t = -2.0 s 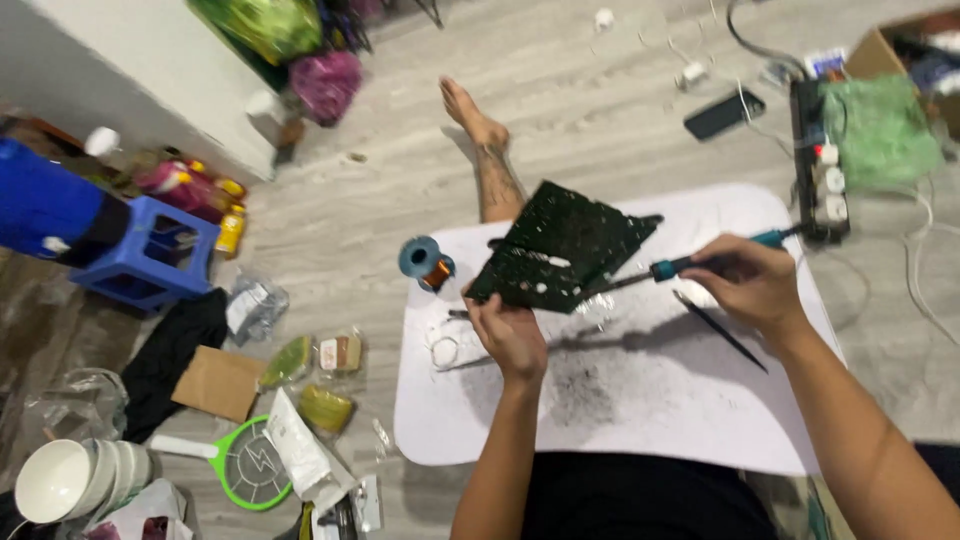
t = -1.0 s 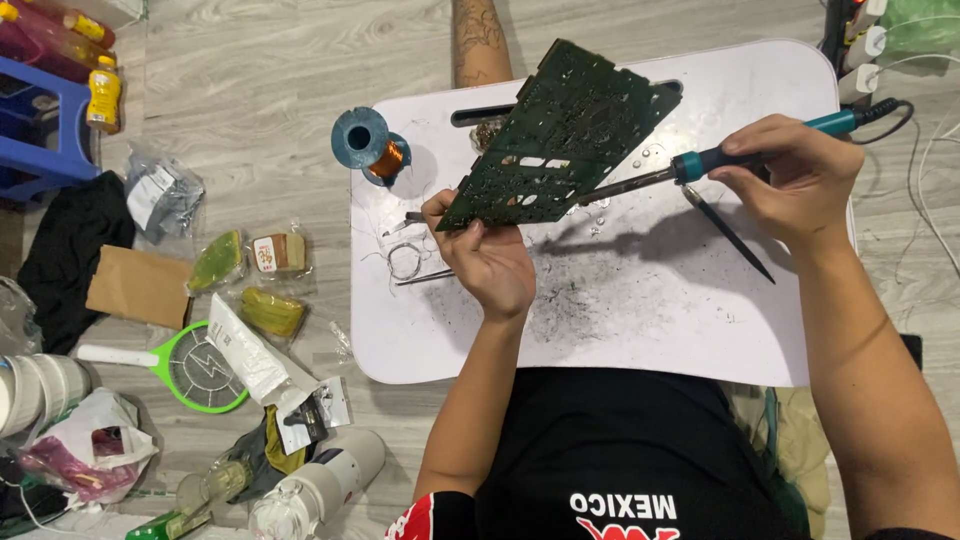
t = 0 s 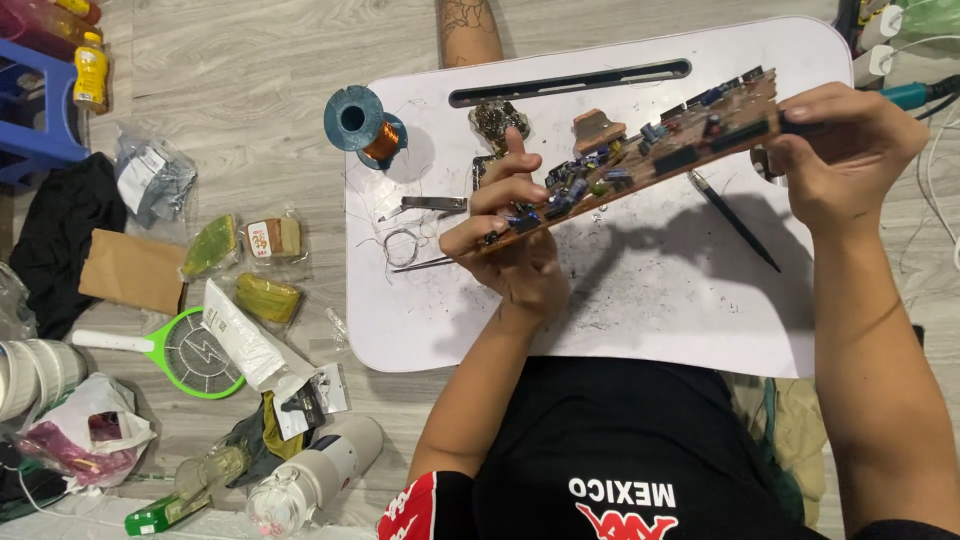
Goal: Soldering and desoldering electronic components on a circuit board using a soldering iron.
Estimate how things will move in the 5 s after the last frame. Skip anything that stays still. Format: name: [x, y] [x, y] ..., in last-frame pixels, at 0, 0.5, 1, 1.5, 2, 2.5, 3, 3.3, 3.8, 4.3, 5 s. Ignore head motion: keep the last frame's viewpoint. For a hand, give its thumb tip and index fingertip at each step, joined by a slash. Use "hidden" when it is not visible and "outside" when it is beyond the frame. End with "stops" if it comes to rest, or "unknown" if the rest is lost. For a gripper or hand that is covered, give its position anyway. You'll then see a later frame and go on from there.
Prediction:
green and orange circuit board: [630, 162] [632, 160] [625, 158] [622, 158] [547, 134] [546, 139] [550, 138] [549, 138] [544, 138] [531, 135] [543, 156]
teal soldering iron: [795, 125] [795, 123] [745, 138] [744, 138] [756, 129] [735, 131] [732, 133] [733, 133] [733, 130] [740, 127] [749, 127]
left hand: [536, 222]/[501, 223] [534, 214]/[499, 215] [534, 216]/[501, 214] [535, 218]/[499, 216] [468, 210]/[435, 186] [452, 216]/[432, 180] [453, 218]/[432, 177] [455, 218]/[430, 176] [449, 213]/[424, 175] [438, 204]/[414, 179] [449, 226]/[420, 206]
right hand: [768, 147]/[798, 119] [765, 142]/[790, 118] [759, 147]/[787, 121] [762, 148]/[790, 122] [762, 141]/[798, 115] [736, 144]/[769, 119] [729, 149]/[765, 122] [732, 146]/[769, 119] [734, 143]/[769, 118] [748, 140]/[779, 117] [758, 144]/[790, 116]

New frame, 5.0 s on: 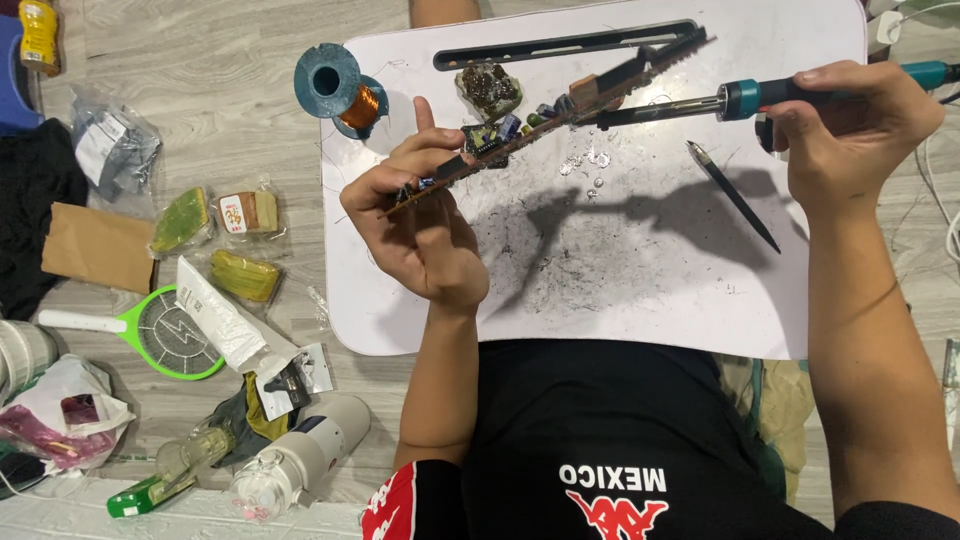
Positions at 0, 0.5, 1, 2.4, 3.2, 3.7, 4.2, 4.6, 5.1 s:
green and orange circuit board: [543, 126] [551, 130] [561, 135] [543, 140] stops
left hand: [437, 206]/[405, 183] [439, 212]/[409, 186] [440, 216]/[412, 191] [428, 217]/[400, 191] [428, 216]/[403, 192] [440, 221]/[412, 195] [437, 209]/[426, 184] [442, 215]/[439, 192] [445, 229]/[433, 187]
right hand: [768, 114]/[803, 83] [771, 110]/[809, 85] [776, 110]/[812, 86] [788, 104]/[833, 84] [779, 106]/[812, 87] [783, 98]/[812, 82] [779, 95]/[806, 81] stops

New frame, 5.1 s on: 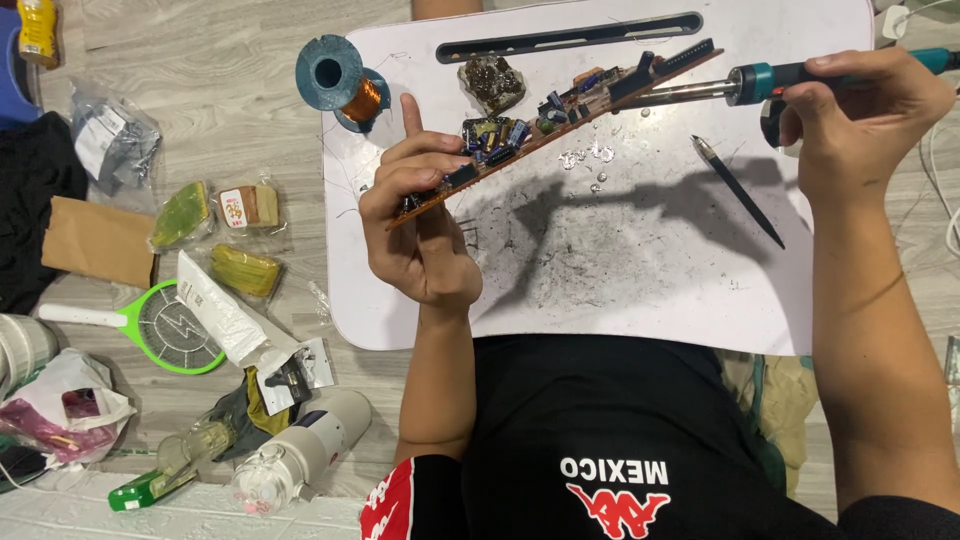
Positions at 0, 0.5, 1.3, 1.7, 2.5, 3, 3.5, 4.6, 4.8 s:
green and orange circuit board: [552, 129] [555, 136] [592, 156] [590, 145] [591, 144] [604, 151] [605, 156] [517, 118] [515, 118]
left hand: [446, 222]/[434, 180] [444, 211]/[436, 187] [467, 253]/[476, 230] [466, 233]/[476, 225] [469, 254]/[470, 234] [479, 267]/[480, 251] [493, 258]/[487, 247] [420, 191]/[405, 148] [412, 182]/[399, 141]

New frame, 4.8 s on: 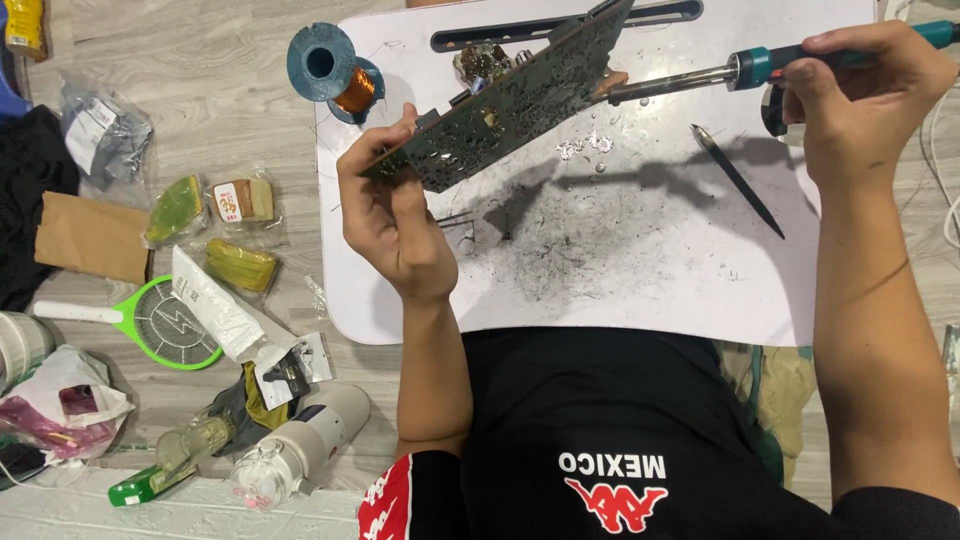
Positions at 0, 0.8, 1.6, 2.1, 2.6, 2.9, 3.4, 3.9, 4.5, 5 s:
green and orange circuit board: [510, 108] [507, 109] [539, 116] [552, 128] [559, 146] [559, 149] [552, 145] [543, 140] [520, 138] [445, 154]
teal soldering iron: [771, 64] [766, 63] [748, 72] [733, 80] [718, 85] [715, 84] [711, 85] [712, 81] [704, 79] [741, 38]
left hand: [407, 174]/[392, 132] [402, 175]/[389, 132] [448, 189]/[450, 139] [482, 187]/[485, 144] [489, 216]/[492, 174] [492, 224]/[498, 183] [486, 225]/[490, 176] [478, 220]/[485, 171] [456, 205]/[459, 155] [373, 192]/[371, 159]
right hand: [784, 63]/[812, 44] [785, 64]/[809, 45] [761, 67]/[787, 59] [742, 77]/[763, 67] [720, 80]/[743, 68] [720, 77]/[740, 65] [715, 82]/[735, 66] [718, 78]/[738, 63] [712, 78]/[725, 63] [774, 26]/[759, 21]

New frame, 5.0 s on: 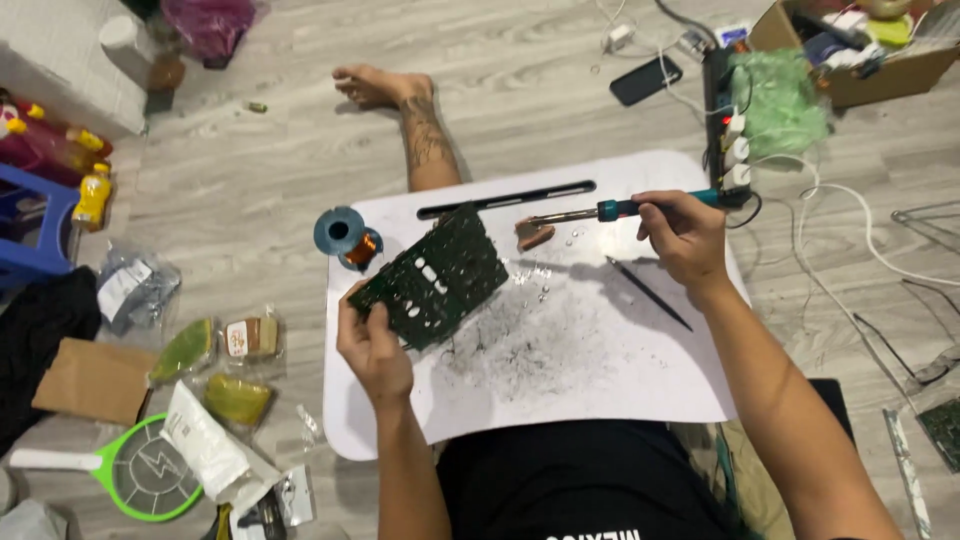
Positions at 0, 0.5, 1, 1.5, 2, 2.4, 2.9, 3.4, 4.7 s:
green and orange circuit board: [435, 280] [450, 349] [477, 345] [477, 345] [477, 345] [477, 345] [477, 345] [476, 337] [461, 300]
teal soldering iron: [626, 207] [630, 202] [631, 211] [628, 214] [630, 217] [632, 204] [631, 205] [623, 209] [621, 249]
left hand: [380, 308]/[380, 283] [398, 336]/[388, 313] [397, 417]/[428, 392] unknown
right hand: [642, 201]/[634, 198] [646, 197]/[639, 194] [647, 213]/[644, 203] [646, 215]/[640, 203] [646, 217]/[641, 206] [651, 204]/[642, 194] [647, 206]/[639, 194] [639, 207]/[633, 195] [632, 249]/[630, 234]

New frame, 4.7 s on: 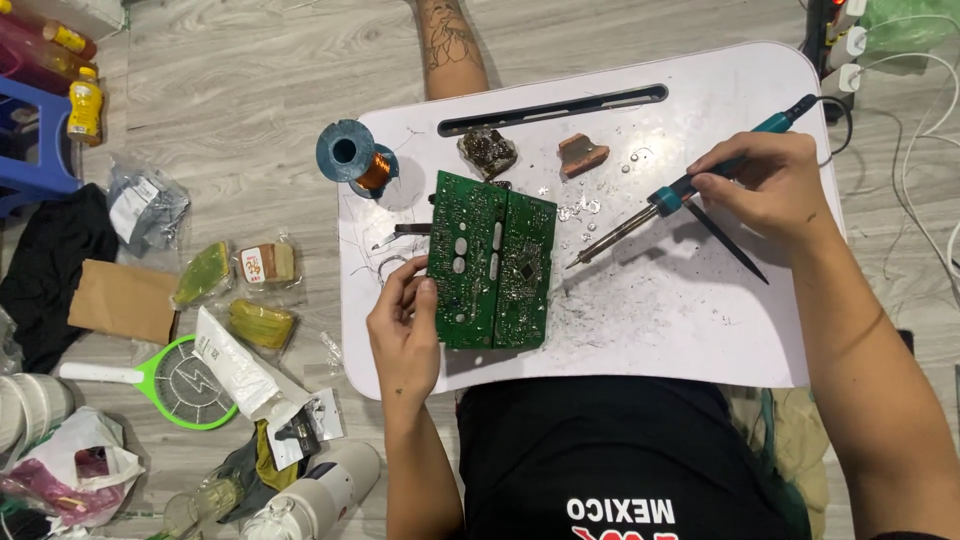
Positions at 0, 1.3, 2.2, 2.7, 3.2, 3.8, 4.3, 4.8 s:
green and orange circuit board: [489, 264] [559, 175] [534, 155] [524, 159] stops
teal soldering iron: [684, 187] [699, 163] [704, 147] [702, 146] [702, 147] [703, 148] [708, 148] [710, 142]
left hand: [432, 284]/[433, 260] [511, 223]/[506, 201] [472, 197]/[471, 184] [464, 198]/[465, 183] [466, 193]/[466, 181] [454, 182]/[460, 174] stops
right hand: [698, 187]/[697, 169] [701, 177]/[724, 153] [710, 159]/[741, 147] [704, 162]/[732, 139] [706, 159]/[734, 145] [704, 157]/[735, 144] [712, 164]/[740, 102] [712, 159]/[730, 132]

